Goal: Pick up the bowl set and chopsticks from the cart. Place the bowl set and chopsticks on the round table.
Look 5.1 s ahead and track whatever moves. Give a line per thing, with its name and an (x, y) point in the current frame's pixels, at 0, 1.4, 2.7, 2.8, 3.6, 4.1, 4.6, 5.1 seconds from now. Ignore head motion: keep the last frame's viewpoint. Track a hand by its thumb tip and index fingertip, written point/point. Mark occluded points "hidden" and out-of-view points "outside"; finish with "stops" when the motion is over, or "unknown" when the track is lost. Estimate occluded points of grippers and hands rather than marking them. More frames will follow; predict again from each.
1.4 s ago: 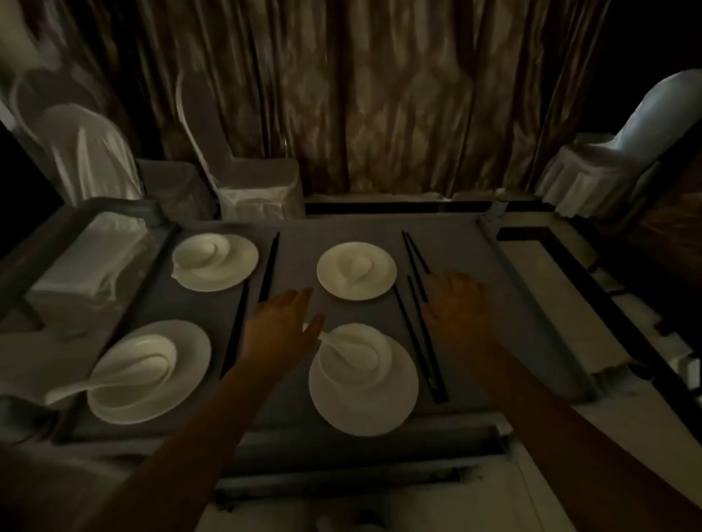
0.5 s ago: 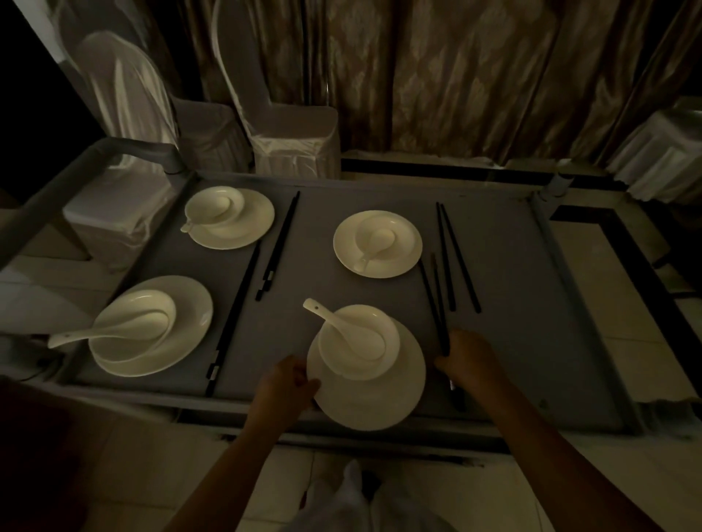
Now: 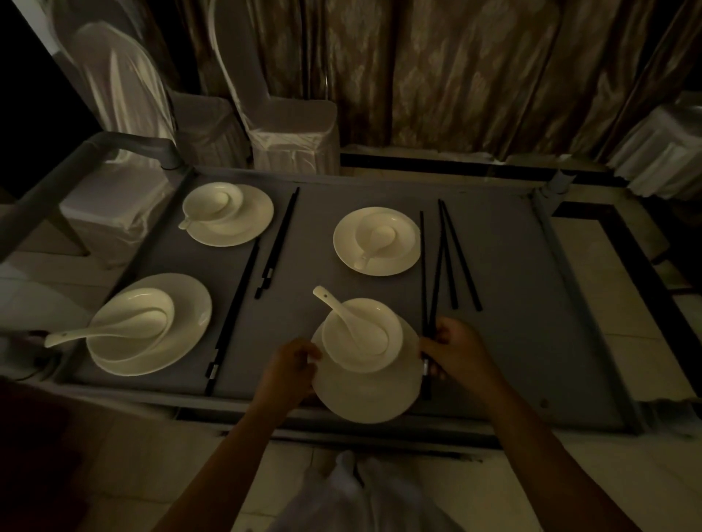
white plate with bowl and spoon: (366, 356) (365, 353) outside outside outside outside outside outside
pair of black chopsticks: (430, 309) (423, 307) outside outside outside outside outside outside
left hand: (315, 360)/(321, 353) (307, 364)/(314, 358) outside outside outside outside outside outside
right hand: (418, 342)/(429, 346) (419, 340)/(427, 340) outside outside outside outside outside outside

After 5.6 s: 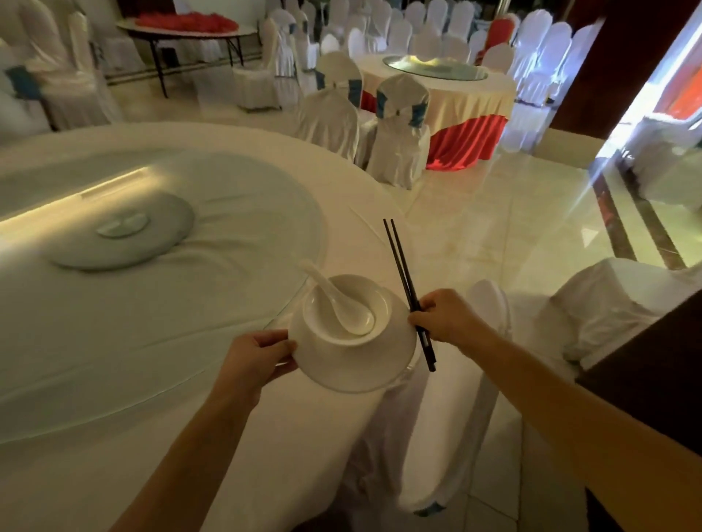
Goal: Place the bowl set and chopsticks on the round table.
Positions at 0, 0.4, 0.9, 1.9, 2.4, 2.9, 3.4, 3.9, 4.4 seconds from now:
white plate with bowl and spoon: (352, 330) (345, 315) (346, 331) (347, 331) (346, 331) (346, 332) (347, 331) (345, 325) (345, 325)
pair of black chopsticks: (411, 296) (374, 279) (355, 301) (363, 303) (365, 301) (368, 302) (364, 303) (361, 298) (361, 298)
left hand: (292, 343)/(300, 332) (304, 344)/(306, 335) (315, 368)/(309, 362) (314, 378)/(305, 376) (314, 378)/(305, 376) (313, 379)/(304, 378) (314, 379)/(305, 378) (299, 383)/(291, 386) outside
right hand: (409, 317)/(411, 323) (377, 299)/(379, 300) (363, 318)/(363, 320) (370, 314)/(375, 313) (374, 312)/(380, 305) (377, 307)/(384, 304) (376, 314)/(377, 311) (346, 293)/(347, 290) (173, 489)/(147, 465)

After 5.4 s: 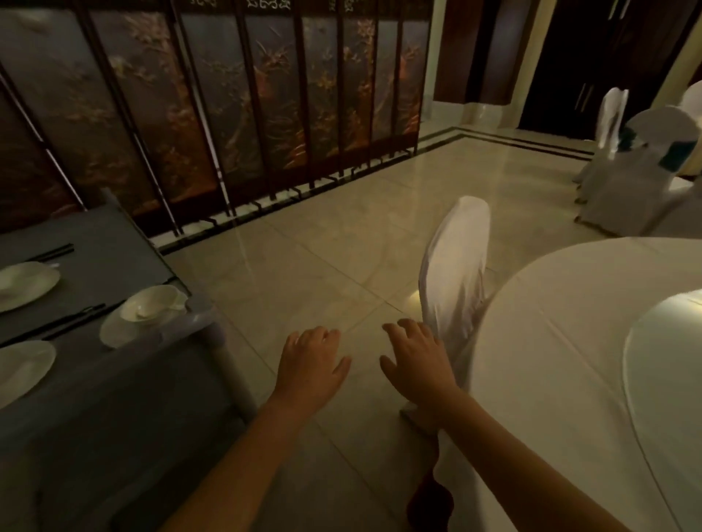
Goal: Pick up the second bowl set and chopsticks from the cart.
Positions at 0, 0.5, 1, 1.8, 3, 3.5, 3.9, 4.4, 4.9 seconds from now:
white plate with bowl and spoon: (20, 285) (20, 285) (20, 285) (20, 285) (20, 285) (22, 285) (35, 279) (36, 273) (66, 237)
pair of black chopsticks: (42, 257) (42, 257) (42, 257) (42, 257) (42, 257) (25, 256) (11, 259) (10, 256) (20, 231)
left hand: (351, 351)/(338, 329) (319, 247)/(307, 237) (267, 198)/(255, 193) (149, 204)/(135, 205) (28, 299)/(31, 310) (42, 298)/(31, 302) (54, 291)/(42, 295) (61, 279)/(49, 290) (107, 247)/(100, 257)
right hand: (378, 349)/(384, 317) (343, 241)/(343, 223) (284, 187)/(283, 176) (162, 191)/(149, 185) (38, 264)/(26, 266) (40, 263)/(40, 262) (28, 269)/(34, 266) (25, 268)/(31, 262) (37, 246)/(42, 239)

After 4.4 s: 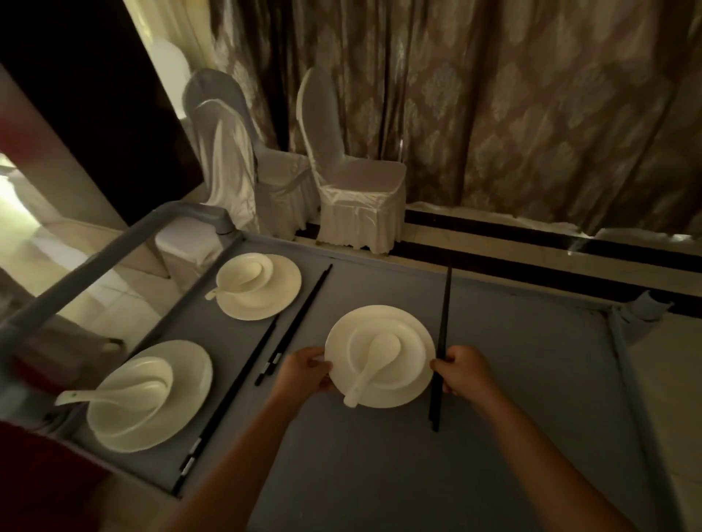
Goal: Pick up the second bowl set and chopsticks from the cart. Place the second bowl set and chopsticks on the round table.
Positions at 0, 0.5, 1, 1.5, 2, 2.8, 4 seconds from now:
white plate with bowl and spoon: (380, 355) (245, 355) outside hidden hidden outside outside
pair of black chopsticks: (442, 347) (320, 314) outside outside outside outside outside
left hand: (328, 367)/(332, 352) (181, 389)/(185, 371) outside unknown
right hand: (433, 362)/(440, 371) (310, 336)/(318, 346) outside outside outside outside outside

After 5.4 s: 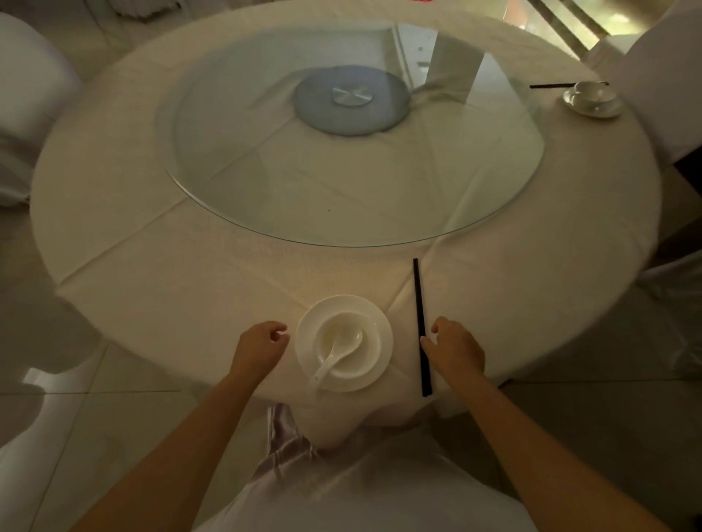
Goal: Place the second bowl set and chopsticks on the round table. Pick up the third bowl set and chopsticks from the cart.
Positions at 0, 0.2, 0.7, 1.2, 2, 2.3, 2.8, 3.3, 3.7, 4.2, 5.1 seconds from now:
left hand: (286, 335)/(285, 326) (335, 307)/(332, 298) (675, 369)/(650, 327) unknown
right hand: (424, 332)/(434, 328) (431, 323)/(441, 317) outside unknown

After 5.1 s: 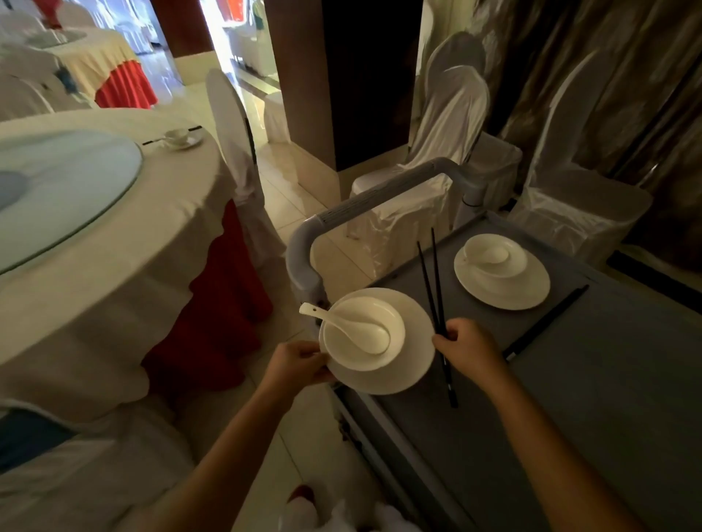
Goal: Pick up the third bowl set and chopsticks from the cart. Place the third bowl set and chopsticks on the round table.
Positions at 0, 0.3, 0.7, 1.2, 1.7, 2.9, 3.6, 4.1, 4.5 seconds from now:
white plate with bowl and spoon: (375, 338) (328, 340) (157, 400) outside hidden hidden outside outside outside
pair of black chopsticks: (441, 320) (401, 314) (252, 336) outside outside hidden outside outside outside
left hand: (329, 354)/(336, 351) (282, 361)/(288, 355) (92, 447)/(104, 435) outside unknown
right hand: (431, 336)/(443, 346) (388, 334)/(393, 343) (230, 369)/(234, 377) outside outside unknown

